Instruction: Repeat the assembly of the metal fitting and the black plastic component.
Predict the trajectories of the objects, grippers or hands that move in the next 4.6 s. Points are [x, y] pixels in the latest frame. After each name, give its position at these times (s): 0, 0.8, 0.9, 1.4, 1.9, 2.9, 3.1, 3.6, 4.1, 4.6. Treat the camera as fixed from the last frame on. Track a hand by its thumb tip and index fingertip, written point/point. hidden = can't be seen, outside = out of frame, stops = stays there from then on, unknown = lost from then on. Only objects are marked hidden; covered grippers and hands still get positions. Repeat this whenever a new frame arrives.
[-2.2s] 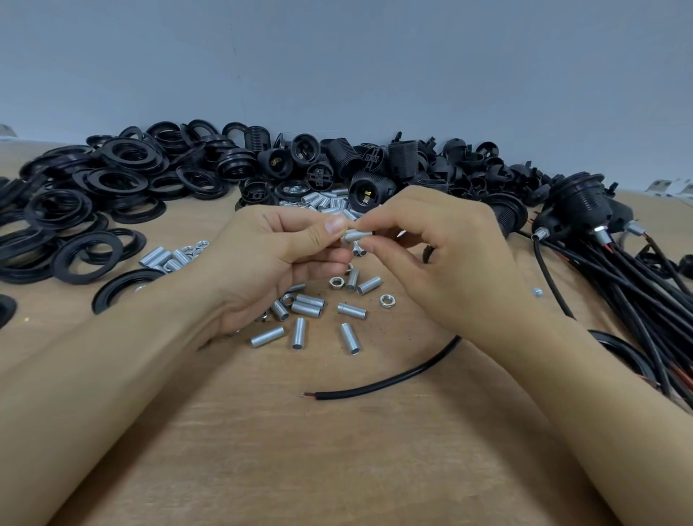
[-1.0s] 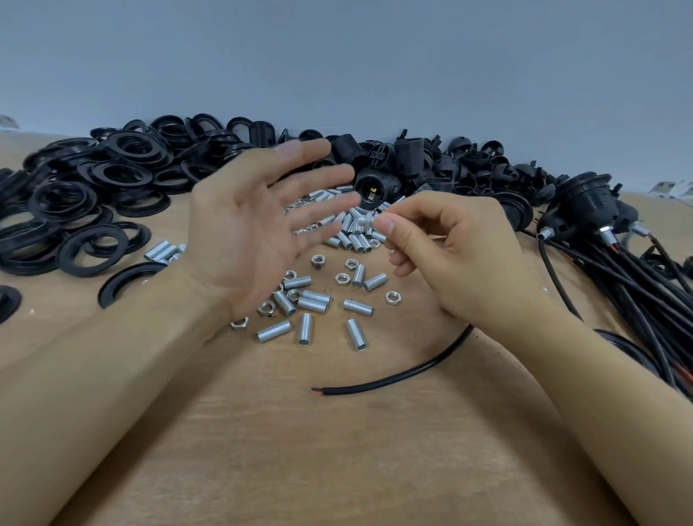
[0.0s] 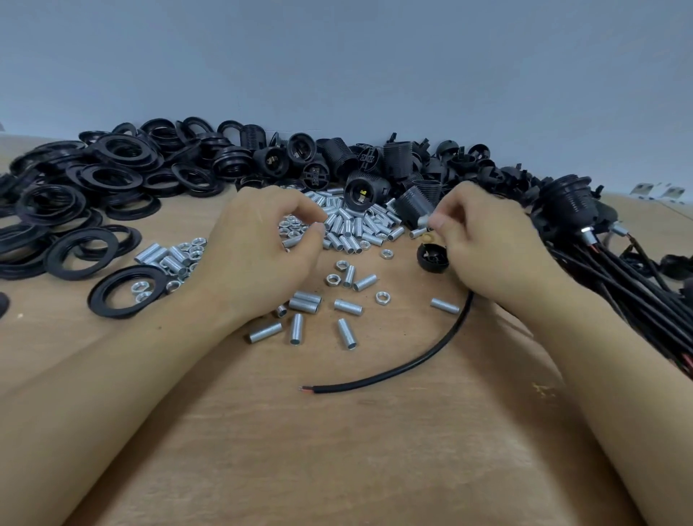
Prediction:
threaded metal tube with nut: [426, 220] [396, 205] [391, 203] [366, 190] [356, 209] [367, 210] [365, 214] [368, 217] [373, 222] [369, 216]
black plastic socket cap: [432, 257] [369, 234] [364, 229] [343, 210] [336, 211] [341, 213] [345, 214] [348, 217] stops
left hand: [317, 221]/[325, 216] [386, 265]/[378, 213] [375, 259]/[369, 212] [358, 223]/[325, 221] [325, 191]/[343, 187] [334, 200]/[344, 190] [341, 207]/[348, 189] [342, 204]/[354, 193] [349, 209]/[354, 196] [343, 207]/[352, 195]
right hand: [427, 214]/[434, 221] [383, 207]/[371, 208] [379, 211]/[365, 208] [375, 196]/[375, 195] [360, 213]/[360, 201] [372, 218]/[365, 205] [376, 201]/[377, 233] [375, 203]/[382, 233] [383, 187]/[384, 255] [367, 208]/[374, 240]

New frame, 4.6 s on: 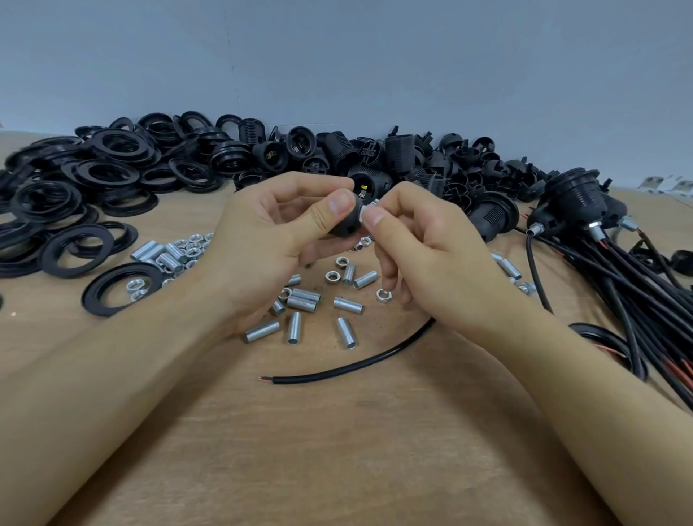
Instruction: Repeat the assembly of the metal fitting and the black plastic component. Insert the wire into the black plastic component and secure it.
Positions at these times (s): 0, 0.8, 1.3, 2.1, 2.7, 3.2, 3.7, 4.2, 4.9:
threaded metal tube with nut: [369, 212] [387, 214] [371, 220] [367, 220] [371, 210] [323, 160] hidden hidden hidden
black plastic socket cap: [348, 215] [362, 217] [348, 219] [343, 219] [348, 204] [317, 186] [294, 177] [310, 185] [319, 172]
black cable with red and black wires: [537, 325] [537, 325] [537, 325] [489, 303] [573, 141] [570, 130] [442, 172] [451, 156] [439, 172]
left hand: [341, 202]/[351, 189] [373, 233]/[370, 202] [367, 234]/[360, 203] [361, 235]/[356, 203] [362, 222]/[352, 179] [310, 166]/[327, 177] [282, 152]/[302, 168] [300, 169]/[314, 181] [302, 158]/[300, 150]
right hand: [366, 203]/[375, 236] [381, 182]/[401, 246] [512, 243]/[550, 245] [426, 253]/[448, 249] [630, 79]/[601, 114] [555, 108]/[517, 109] [459, 150]/[447, 181] [473, 134]/[459, 169] [446, 152]/[435, 207]

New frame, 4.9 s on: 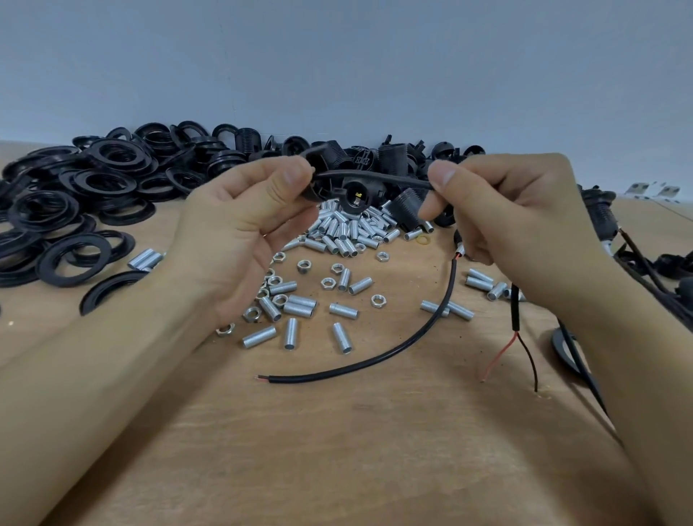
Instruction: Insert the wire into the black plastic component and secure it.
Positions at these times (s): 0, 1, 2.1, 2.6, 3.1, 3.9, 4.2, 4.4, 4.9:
threaded metal tube with nut: hidden [278, 193] [464, 154] [557, 185] [484, 238] [420, 254] [417, 273] [421, 279] [436, 272]
black plastic socket cap: [314, 182] [295, 168] [484, 151] [555, 160] [471, 223] [405, 231] [404, 252] [409, 263] [436, 246]
black cable with red and black wires: [427, 184] [375, 141] [414, 176] [494, 263] [538, 362] [502, 349] [496, 355] [500, 356] [502, 363]
black threaded lamp socket body: [408, 208] [408, 208] [408, 208] [408, 208] [408, 208] [354, 182] [357, 201] [357, 214] [313, 191]
left hand: [297, 169]/[295, 160] [267, 162]/[274, 176] [337, 222]/[342, 217] [350, 241]/[356, 241] [330, 234]/[335, 238] [346, 208]/[343, 199] [350, 230]/[359, 204] [354, 254]/[359, 210] [312, 177]/[331, 175]
right hand: [435, 163]/[425, 215] [403, 201]/[360, 202] [481, 143]/[469, 149] [548, 142]/[546, 138] [460, 202]/[449, 203] [381, 201]/[361, 188] [382, 225]/[360, 222] [382, 235]/[366, 245] [410, 183]/[392, 176]

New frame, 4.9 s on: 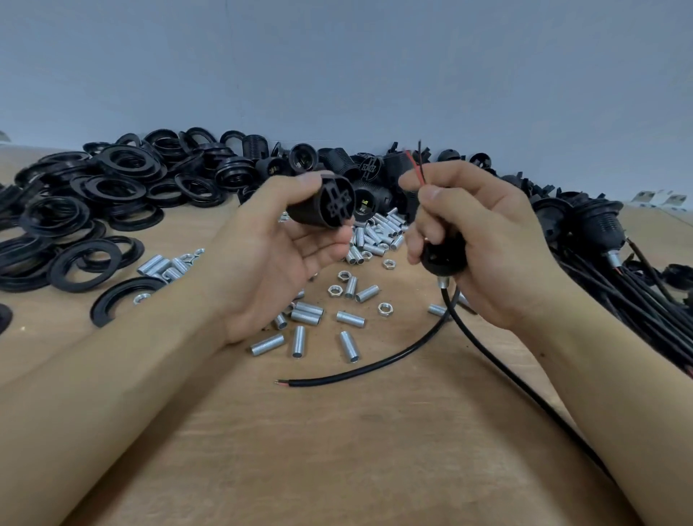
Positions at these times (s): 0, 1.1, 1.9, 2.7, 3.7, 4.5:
black plastic socket cap: [444, 256] [425, 285] [425, 288] hidden hidden hidden
black cable with red and black wires: [511, 374] [373, 212] [380, 210] [370, 229] [371, 218] [366, 213]
black threaded lamp socket body: [322, 201] [331, 221] [338, 226] [342, 230] [341, 224] [334, 222]
left hand: [322, 187]/[340, 184] [329, 193]/[360, 220] [338, 199]/[370, 218] [346, 202]/[363, 221] [334, 174]/[378, 227] [337, 167]/[371, 220]
right hand: [418, 193]/[401, 186] [385, 217]/[384, 217] [393, 208]/[390, 222] [381, 218]/[382, 235] [380, 211]/[384, 216] [376, 216]/[376, 224]

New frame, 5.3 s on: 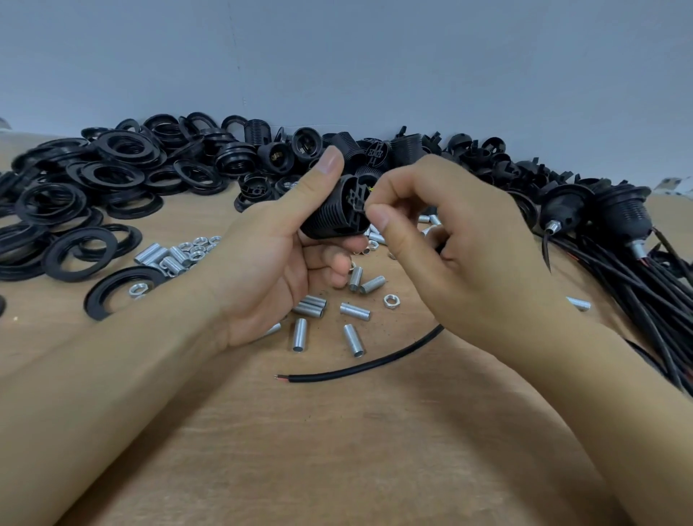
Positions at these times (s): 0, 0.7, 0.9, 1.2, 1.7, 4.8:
black plastic socket cap: hidden [435, 306] [445, 309] [435, 312] hidden [436, 245]
black cable with red and black wires: [366, 201] [366, 214] [368, 219] [370, 218] hidden [373, 254]
black threaded lamp socket body: [336, 208] [341, 217] [343, 220] [342, 216] [335, 216] [341, 239]
left hand: [342, 150]/[378, 209] [353, 172]/[365, 224] [356, 178]/[364, 223] [355, 179]/[363, 218] [358, 180]/[363, 222] [348, 179]/[344, 262]
right hand: [377, 210]/[370, 220] [369, 223]/[372, 246] [372, 228]/[376, 250] [372, 214]/[375, 241] [366, 219]/[367, 231] [382, 254]/[386, 278]

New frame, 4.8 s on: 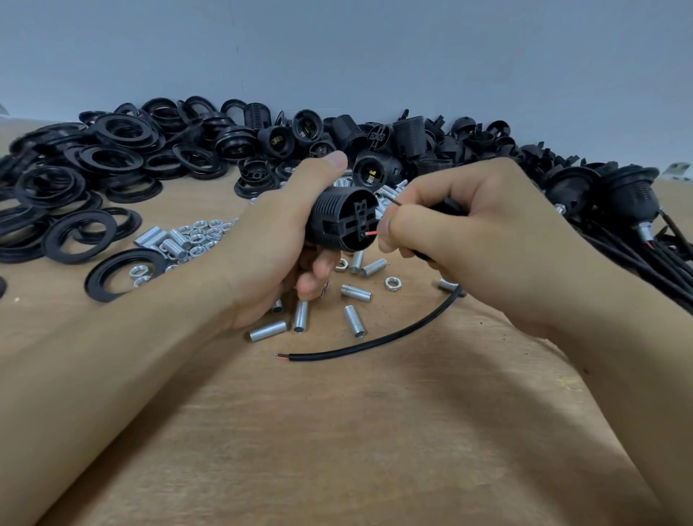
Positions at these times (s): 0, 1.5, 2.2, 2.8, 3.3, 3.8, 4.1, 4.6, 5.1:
black plastic socket cap: [439, 222] [407, 241] [420, 212] [419, 217] [414, 223] [412, 225] [413, 224] [397, 232] [391, 218]
black cable with red and black wires: [375, 232] [377, 231] [363, 210] [353, 222] [355, 229] [353, 234] [352, 231] [388, 235] [362, 221]
black threaded lamp socket body: [342, 218] [324, 221] [326, 209] [328, 215] [329, 220] [331, 222] [329, 222] [329, 229] [323, 218]
left hand: [349, 156]/[345, 241] [312, 137]/[335, 192] [300, 143]/[327, 209] [301, 138]/[334, 206] [311, 137]/[335, 208] [306, 138]/[337, 211] [295, 139]/[330, 209] [297, 148]/[332, 224] [293, 148]/[334, 215]
right hand: [383, 231]/[387, 256] [359, 224]/[364, 241] [369, 197]/[362, 195] [359, 210]/[356, 230] [360, 213]/[364, 241] [357, 215]/[360, 241] [354, 213]/[358, 234] [347, 223]/[350, 230] [346, 240]/[350, 209]

